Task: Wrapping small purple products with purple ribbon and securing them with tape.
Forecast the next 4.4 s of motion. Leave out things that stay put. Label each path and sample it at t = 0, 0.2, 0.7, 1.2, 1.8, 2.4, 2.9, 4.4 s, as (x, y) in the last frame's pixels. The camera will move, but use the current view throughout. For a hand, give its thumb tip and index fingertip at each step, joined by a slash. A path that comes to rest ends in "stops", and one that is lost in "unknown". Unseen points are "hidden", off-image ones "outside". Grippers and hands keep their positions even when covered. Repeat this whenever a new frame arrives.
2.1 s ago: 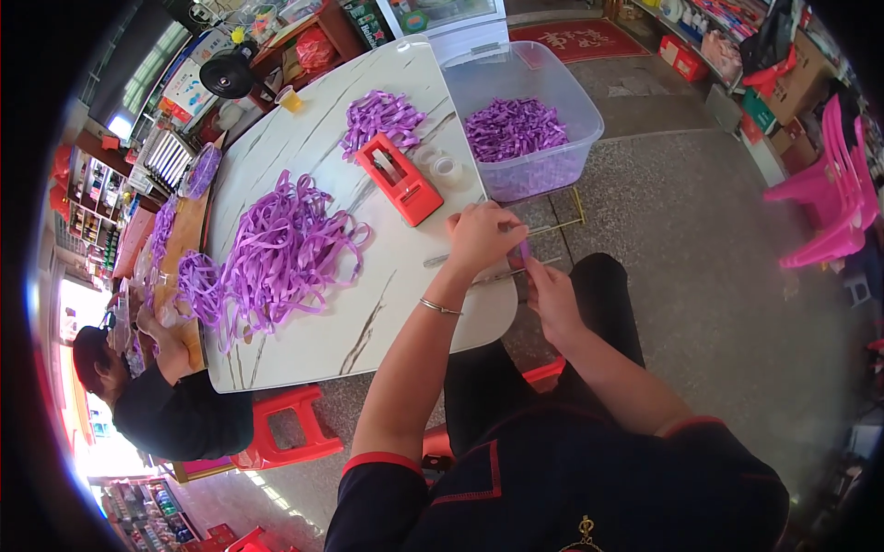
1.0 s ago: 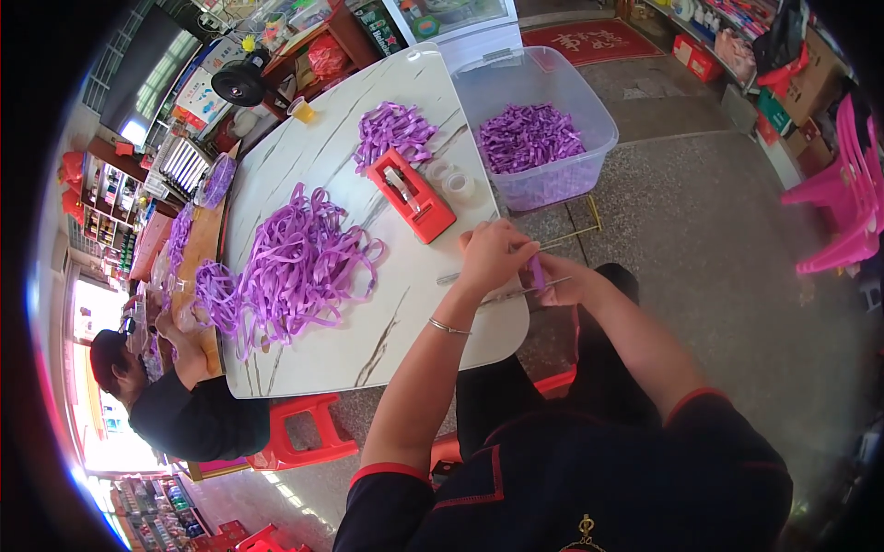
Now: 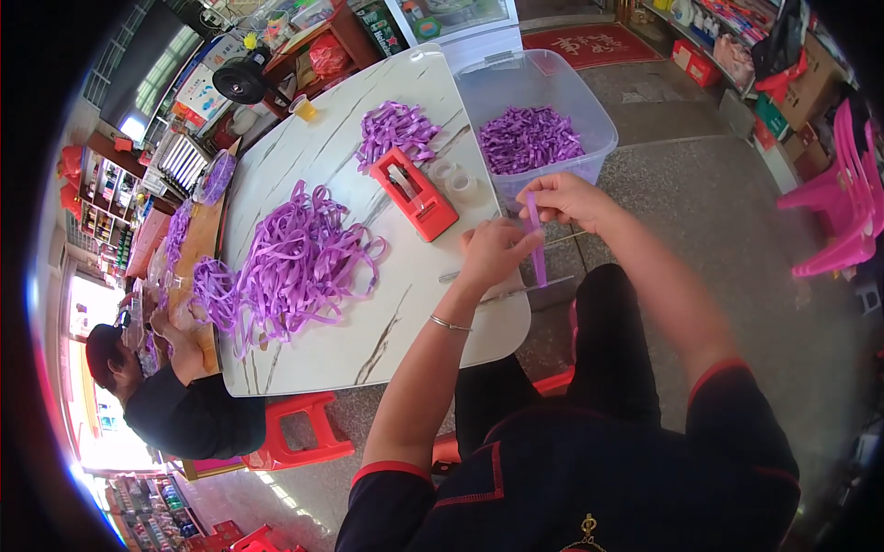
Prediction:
purple ribbon: (537, 246) (545, 243) (555, 311) (549, 302) (551, 297) (547, 287) (544, 288) (544, 254)
right hand: (526, 199)/(524, 204) (538, 206)/(533, 209) (588, 375)/(574, 357) (567, 355)/(566, 356) (568, 344)/(571, 339) (559, 319)/(557, 321) (558, 323)/(556, 326) (553, 224)/(539, 235)

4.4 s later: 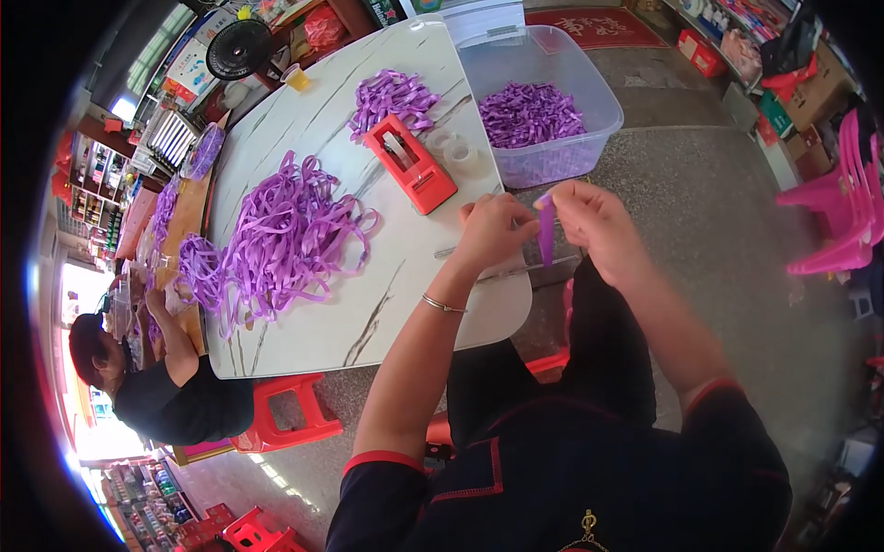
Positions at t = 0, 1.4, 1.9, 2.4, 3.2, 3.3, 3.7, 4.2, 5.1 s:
purple ribbon: (547, 232) (536, 230) (541, 250) (541, 247) (542, 247) (541, 247) (543, 247) (543, 253) (549, 267)
left hand: (532, 231)/(524, 227) (522, 210)/(517, 210) (534, 227)/(525, 226) (535, 226)/(522, 225) (521, 281)/(549, 280) (519, 273)/(554, 277) (505, 265)/(553, 269) (522, 281)/(550, 272) (533, 297)/(547, 274)
right hand: (560, 200)/(545, 212) (535, 183)/(527, 193) (544, 269)/(539, 271) (548, 269)/(547, 271) (546, 274)/(545, 277) (546, 272)/(546, 276) (558, 269)/(559, 288) (431, 157)/(438, 157) (434, 201)/(440, 202)

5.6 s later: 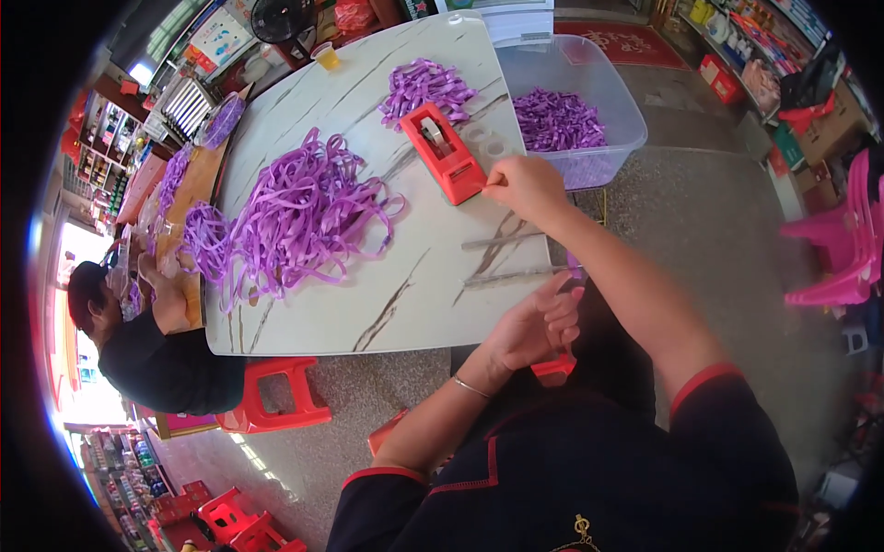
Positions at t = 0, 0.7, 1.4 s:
piece of clear tape: (479, 190) (565, 242) (567, 247)
right hand: (486, 190)/(497, 186) (574, 250)/(578, 248) (575, 255)/(585, 243)

